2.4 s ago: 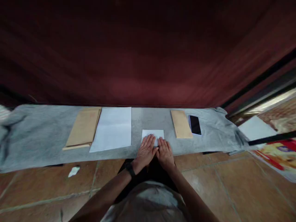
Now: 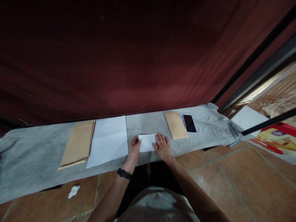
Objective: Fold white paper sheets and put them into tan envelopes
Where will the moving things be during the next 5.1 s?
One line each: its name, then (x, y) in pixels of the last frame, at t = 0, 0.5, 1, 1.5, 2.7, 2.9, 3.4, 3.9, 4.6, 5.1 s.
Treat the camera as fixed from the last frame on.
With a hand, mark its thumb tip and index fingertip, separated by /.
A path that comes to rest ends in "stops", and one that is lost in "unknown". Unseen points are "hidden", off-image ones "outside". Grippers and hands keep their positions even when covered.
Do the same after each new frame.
right hand: (155, 144)/(156, 136) (158, 142)/(159, 134) (161, 140)/(160, 139) (163, 144)/(161, 141) (161, 139)/(162, 134) (161, 140)/(161, 133) (160, 140)/(159, 135) (155, 144)/(153, 138) (154, 145)/(156, 136) (155, 145)/(156, 136)

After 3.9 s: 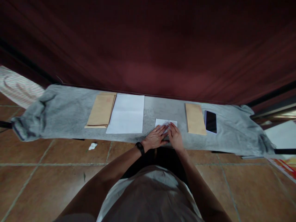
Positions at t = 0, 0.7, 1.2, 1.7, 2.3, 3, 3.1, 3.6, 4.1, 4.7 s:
left hand: (168, 143)/(169, 133) (163, 142)/(162, 129) (166, 132)/(165, 123) (162, 131)/(161, 121) (162, 131)/(160, 121) (165, 132)/(161, 121) unknown
right hand: (169, 130)/(168, 124) (167, 132)/(171, 124) (168, 132)/(171, 124) (166, 130)/(169, 122) (165, 130)/(167, 122) (174, 131)/(176, 123) (175, 131)/(178, 123) (164, 137)/(165, 128) (168, 138)/(170, 129) (168, 138)/(170, 129)

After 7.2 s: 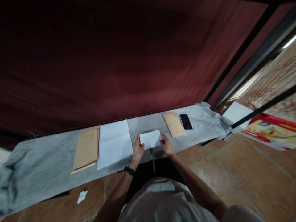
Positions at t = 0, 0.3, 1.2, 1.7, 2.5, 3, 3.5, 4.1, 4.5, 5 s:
left hand: (144, 144)/(140, 136) (145, 144)/(143, 136) (157, 152)/(152, 142) (158, 146)/(155, 138) (153, 145)/(150, 137) (155, 145)/(150, 138) (154, 146)/(151, 137) (154, 145)/(151, 137) (161, 149)/(162, 142) (161, 141)/(160, 135)
right hand: (160, 141)/(160, 135) (162, 142)/(161, 134) (157, 147)/(155, 139) (160, 147)/(158, 138) (153, 143)/(151, 137) (157, 140)/(155, 134) (157, 148)/(154, 142) (160, 151)/(157, 143) (163, 152)/(159, 146) (163, 152)/(159, 146)

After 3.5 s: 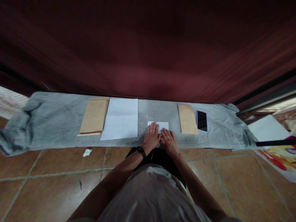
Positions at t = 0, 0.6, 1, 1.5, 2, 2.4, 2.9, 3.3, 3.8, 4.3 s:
folded white paper: (158, 129) (158, 129) (158, 128) (158, 129) (159, 129) (158, 129) (158, 129) (159, 129) (159, 130) (167, 126)
left hand: (160, 135)/(158, 125) (160, 135)/(158, 125) (166, 141)/(169, 134) (168, 133)/(169, 126) (166, 140)/(168, 131) (156, 145)/(156, 133) (165, 143)/(164, 133) (153, 134)/(151, 126) (154, 131)/(152, 126) (160, 132)/(154, 126)
right hand: (162, 139)/(161, 131) (165, 143)/(164, 134) (167, 145)/(165, 137) (167, 144)/(165, 137) (167, 144)/(165, 137) (167, 144)/(165, 137) (167, 144)/(165, 137) (167, 144)/(165, 136) (166, 143)/(165, 135) (171, 130)/(166, 130)

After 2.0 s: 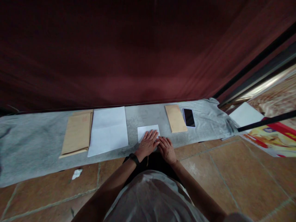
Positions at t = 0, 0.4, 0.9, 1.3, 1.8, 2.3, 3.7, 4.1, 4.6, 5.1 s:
folded white paper: (149, 133) (148, 133) (149, 133) (149, 133) (149, 134) (156, 129) (151, 133) stops
left hand: (158, 143)/(159, 134) (149, 150)/(147, 138) (157, 147)/(155, 137) (144, 140)/(141, 132) (144, 137)/(141, 132) (149, 136)/(144, 131) (150, 144)/(151, 135) (148, 139)/(144, 130) (145, 139)/(142, 131) (102, 128)/(90, 124)
right hand: (159, 147)/(156, 140) (159, 147)/(156, 140) (159, 147)/(156, 140) (159, 147)/(156, 140) (158, 146)/(156, 138) (160, 133)/(155, 133) (152, 142)/(150, 134) (155, 137)/(154, 129) (153, 138)/(154, 129) (153, 139)/(154, 129)

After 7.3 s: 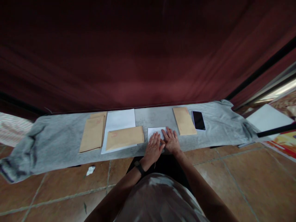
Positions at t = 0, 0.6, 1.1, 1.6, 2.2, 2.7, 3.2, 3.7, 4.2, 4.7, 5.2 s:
tan envelope: (125, 138) (125, 138) (125, 138) (125, 138) (125, 138) (125, 138) (125, 138) (125, 138) (125, 137) (129, 138) (138, 139)
left hand: (162, 145)/(159, 135) (155, 141)/(155, 132) (158, 139)/(156, 130) (157, 144)/(156, 135) (156, 149)/(155, 139) (161, 137)/(158, 130) (159, 148)/(157, 139) (140, 145)/(135, 133) (133, 146)/(129, 130) (138, 147)/(135, 128) (147, 149)/(146, 130)
right hand: (160, 140)/(162, 130) (157, 140)/(155, 132) (162, 139)/(161, 131) (162, 139)/(161, 132) (160, 148)/(159, 140) (162, 148)/(161, 139) (164, 139)/(162, 133) (161, 142)/(159, 135) (141, 134)/(141, 133) (146, 136)/(145, 138) (158, 138)/(156, 135)

